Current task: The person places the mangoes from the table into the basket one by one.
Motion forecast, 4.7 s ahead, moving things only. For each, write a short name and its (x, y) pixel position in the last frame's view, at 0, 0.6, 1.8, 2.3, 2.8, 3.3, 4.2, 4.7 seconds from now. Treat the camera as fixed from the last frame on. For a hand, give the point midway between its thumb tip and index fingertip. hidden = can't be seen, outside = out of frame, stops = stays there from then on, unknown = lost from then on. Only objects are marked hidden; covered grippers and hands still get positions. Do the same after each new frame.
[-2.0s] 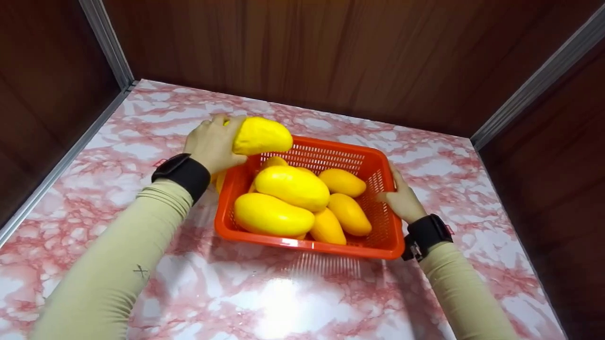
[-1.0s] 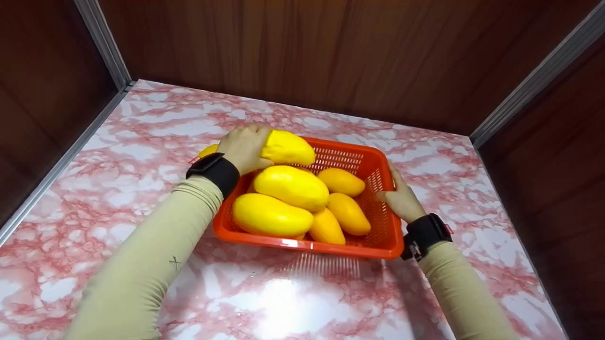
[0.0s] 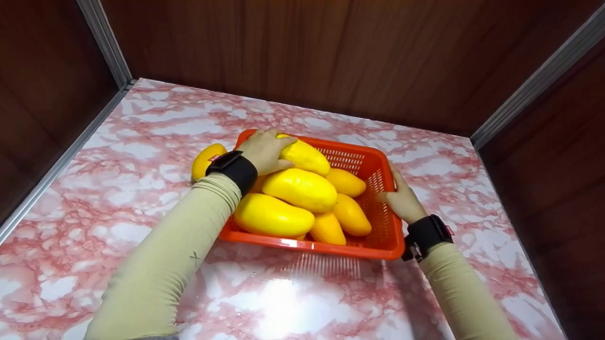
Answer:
small orange-yellow mango: (207, 161) (207, 161) (207, 161) (207, 161) (207, 161) (219, 156) (216, 159) (214, 162)
left hand: (301, 149) (303, 150) (257, 128) (239, 132) (228, 143) (226, 144) (221, 148) (219, 151)

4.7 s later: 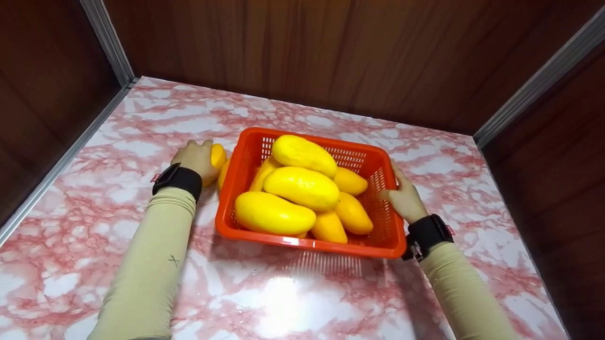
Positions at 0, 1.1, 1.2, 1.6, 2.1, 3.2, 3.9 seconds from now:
small orange-yellow mango: (215, 160) (210, 162) (210, 161) (209, 153) (214, 147) (247, 145) (259, 155)
left hand: (220, 150) (213, 160) (213, 157) (216, 145) (218, 136) (254, 132) (267, 145)

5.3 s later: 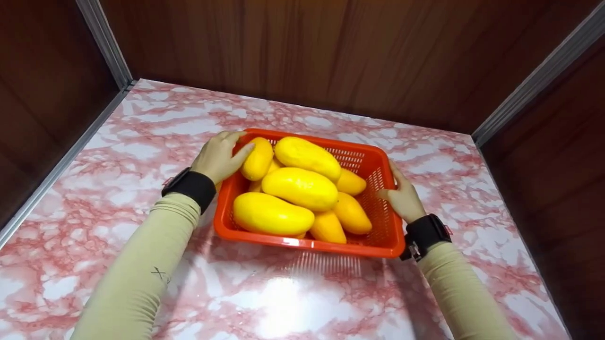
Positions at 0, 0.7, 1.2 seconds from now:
left hand: (255, 136) (236, 144) (237, 152)

